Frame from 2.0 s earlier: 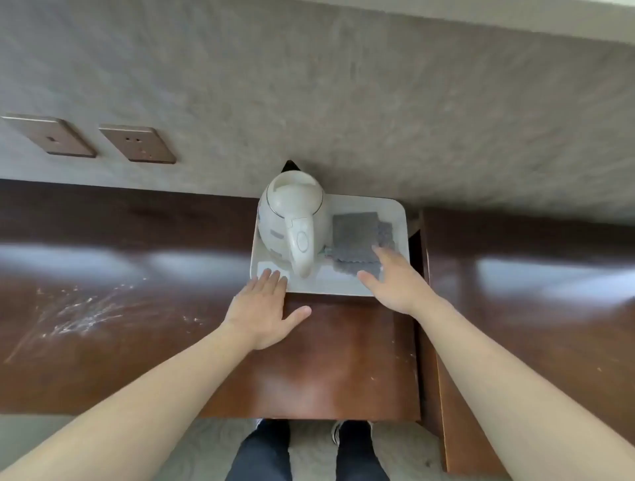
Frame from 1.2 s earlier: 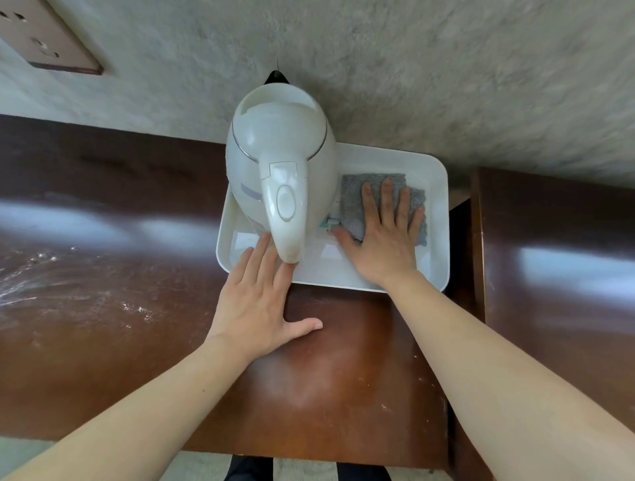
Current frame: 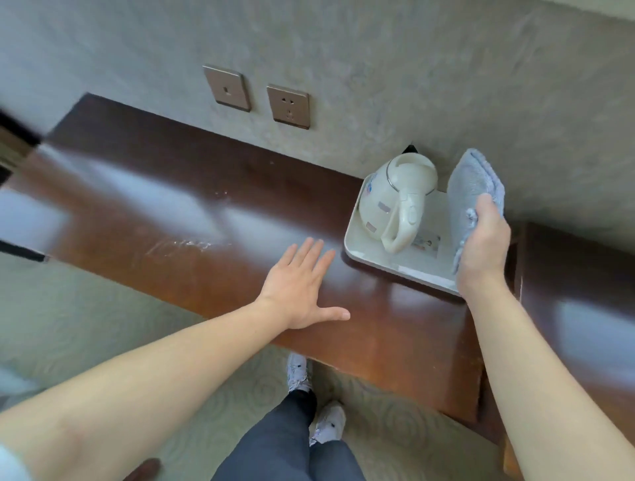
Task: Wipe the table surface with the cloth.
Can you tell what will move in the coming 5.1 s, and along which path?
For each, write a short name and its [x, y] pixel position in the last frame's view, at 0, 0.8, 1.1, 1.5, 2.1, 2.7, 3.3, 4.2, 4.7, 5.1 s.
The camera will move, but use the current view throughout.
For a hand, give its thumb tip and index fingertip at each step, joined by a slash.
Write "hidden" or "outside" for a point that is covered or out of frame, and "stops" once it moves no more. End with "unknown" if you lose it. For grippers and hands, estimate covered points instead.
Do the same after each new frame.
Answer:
gray cleaning cloth: [472, 198] [276, 212] [259, 231] [284, 219] [273, 206] [235, 200] [228, 209] [186, 245] [221, 174] [188, 244]
left hand: [349, 311]/[331, 244] [186, 268]/[180, 233] [145, 228]/[155, 205] [158, 205]/[165, 187] [168, 208]/[168, 184] [167, 208]/[165, 183] stops
right hand: [477, 198]/[457, 194] [279, 207]/[268, 212] [264, 216]/[266, 221] [291, 211]/[289, 212] [265, 183]/[290, 183] [213, 203]/[228, 182] [207, 210]/[223, 190] [166, 251]/[182, 228] [196, 175]/[208, 158] [168, 252]/[185, 232]

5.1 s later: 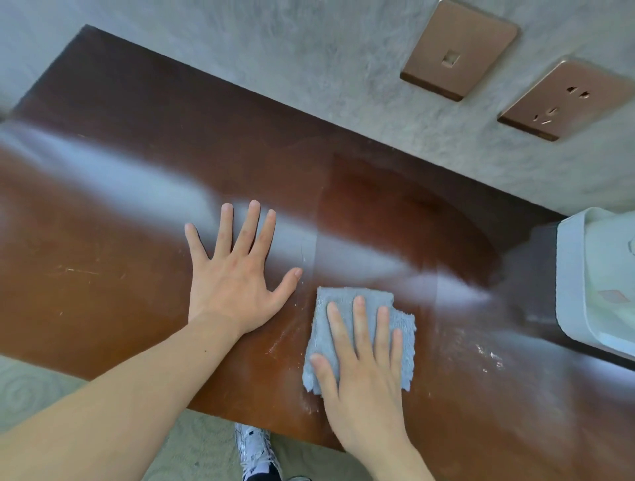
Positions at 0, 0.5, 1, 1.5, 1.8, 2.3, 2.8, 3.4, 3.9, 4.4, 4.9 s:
gray cleaning cloth: [358, 338] [330, 160] [418, 209] [349, 166] [478, 237] [345, 205] [359, 248] [369, 289] [422, 378] [338, 371] [335, 271]
left hand: [297, 264]/[268, 213] [297, 264]/[268, 216] [297, 265]/[269, 217] [297, 265]/[268, 215] [296, 264]/[268, 215] [299, 263]/[270, 210] [297, 264]/[270, 211] [281, 272]/[261, 221] [276, 334]/[259, 274] [267, 326]/[259, 273] [263, 324]/[253, 271]
right hand: [319, 352]/[334, 307] [298, 161]/[311, 130] [385, 194]/[415, 178] [319, 167]/[325, 137] [453, 225]/[470, 206] [309, 206]/[325, 173] [326, 250]/[342, 215] [339, 299]/[351, 260] [399, 383]/[408, 340] [297, 389]/[314, 338] [296, 287]/[313, 245]

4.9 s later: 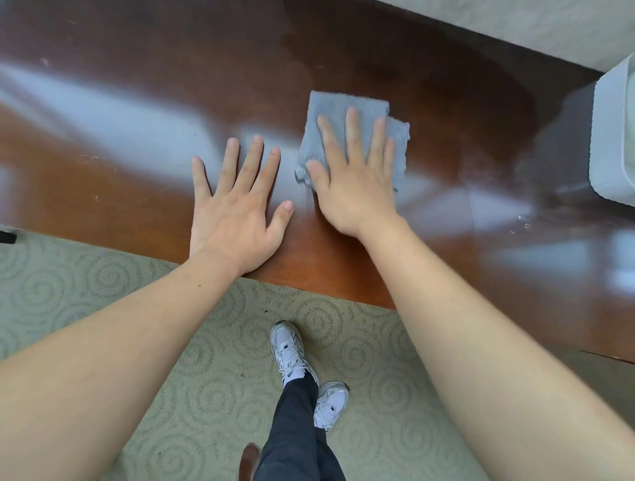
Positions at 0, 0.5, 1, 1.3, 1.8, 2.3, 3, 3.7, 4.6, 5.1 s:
gray cleaning cloth: [353, 141] [347, 146] [321, 47] [344, 200] [307, 66] [316, 155] [307, 98] [450, 207] [544, 146] [495, 259]
left hand: [287, 198]/[270, 148] [284, 196]/[267, 149] [282, 198]/[267, 151] [276, 191]/[256, 147] [266, 185]/[239, 141] [258, 182]/[230, 140] [261, 180]/[234, 139] [339, 215]/[311, 158] [432, 232]/[411, 171] [428, 233]/[406, 173]
right hand: [315, 160]/[329, 118] [305, 160]/[322, 117] [284, 58]/[295, 22] [303, 222]/[318, 177] [273, 81]/[281, 42] [282, 184]/[286, 140] [270, 115]/[284, 75] [416, 215]/[437, 181] [512, 150]/[542, 121] [457, 277]/[482, 238]

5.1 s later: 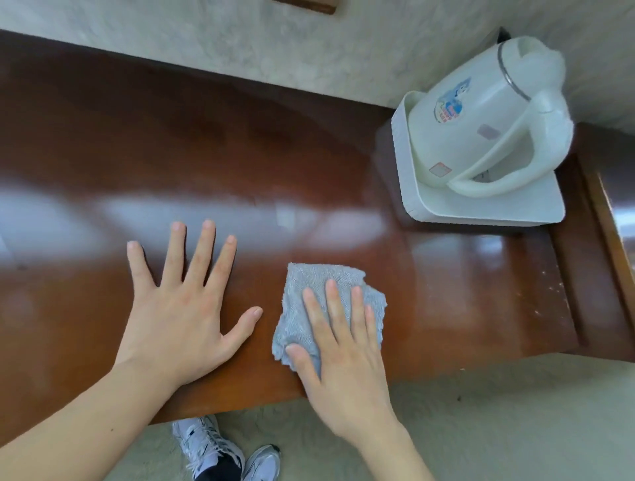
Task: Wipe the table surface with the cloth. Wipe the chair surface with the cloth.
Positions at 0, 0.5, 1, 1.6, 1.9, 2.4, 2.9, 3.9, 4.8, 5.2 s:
gray cleaning cloth: [328, 314] [310, 120] [353, 169] [314, 227] [285, 117] [328, 239] [283, 139] [299, 208] [338, 337] hidden
left hand: [255, 304]/[223, 240] [254, 305]/[224, 242] [253, 309]/[226, 246] [254, 308]/[226, 244] [255, 304]/[226, 244] [255, 304]/[226, 241] [253, 303]/[224, 242] [254, 303]/[225, 238] [266, 329]/[266, 314] unknown
right hand: [294, 345]/[312, 294] [275, 133]/[293, 102] [325, 178]/[348, 149] [285, 255]/[293, 209] [252, 128]/[267, 96] [301, 267]/[313, 224] [252, 161]/[267, 124] [275, 236]/[280, 195] [389, 264]/[322, 301] unknown

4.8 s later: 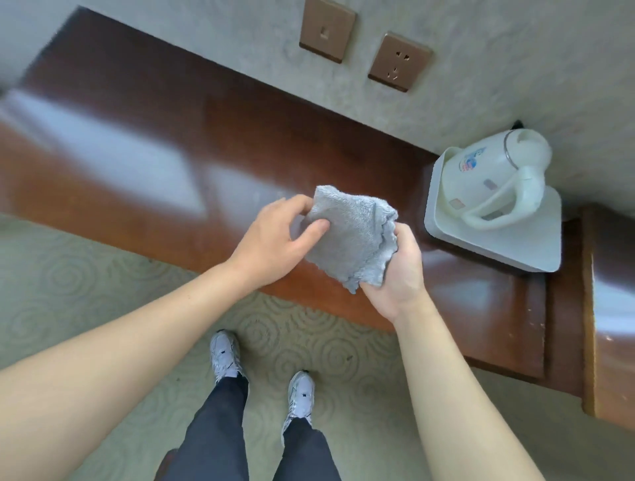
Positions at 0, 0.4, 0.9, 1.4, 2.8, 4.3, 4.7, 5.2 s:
gray cleaning cloth: [350, 236] [291, 336] outside hidden outside outside outside outside
left hand: [325, 218]/[325, 217] [279, 363]/[231, 359] unknown
right hand: [382, 217]/[348, 217] [316, 300]/[279, 278] unknown

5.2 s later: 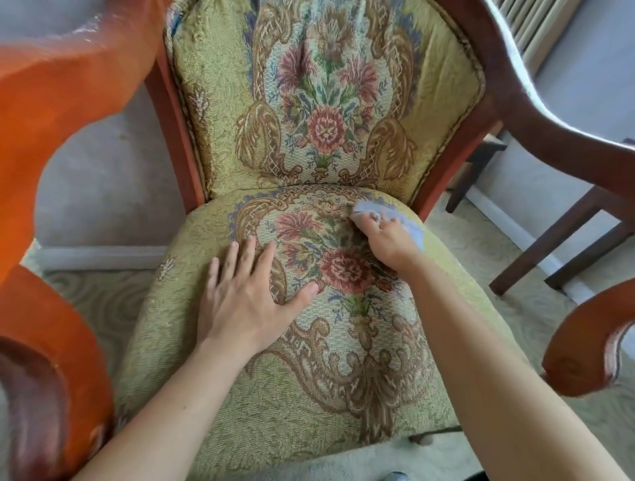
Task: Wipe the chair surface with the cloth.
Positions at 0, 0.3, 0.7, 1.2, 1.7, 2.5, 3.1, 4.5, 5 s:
gray cleaning cloth: [388, 220] [345, 216] [318, 236] [406, 213] [404, 230] [332, 247] [404, 224] [364, 232] [378, 181]
left hand: [313, 284]/[270, 235] [312, 282]/[270, 233] [311, 284]/[269, 234] [311, 285]/[269, 235] [309, 287]/[269, 235] [311, 285]/[269, 237] [308, 285]/[268, 237] [310, 285]/[269, 235] [324, 222]/[281, 169]
right hand: [364, 216]/[352, 222] [321, 217]/[318, 213] [309, 245]/[296, 237] [448, 175]/[418, 189] [380, 225]/[371, 229] [344, 221]/[325, 249] [407, 214]/[391, 227] [335, 234]/[323, 233] [424, 139]/[394, 151]

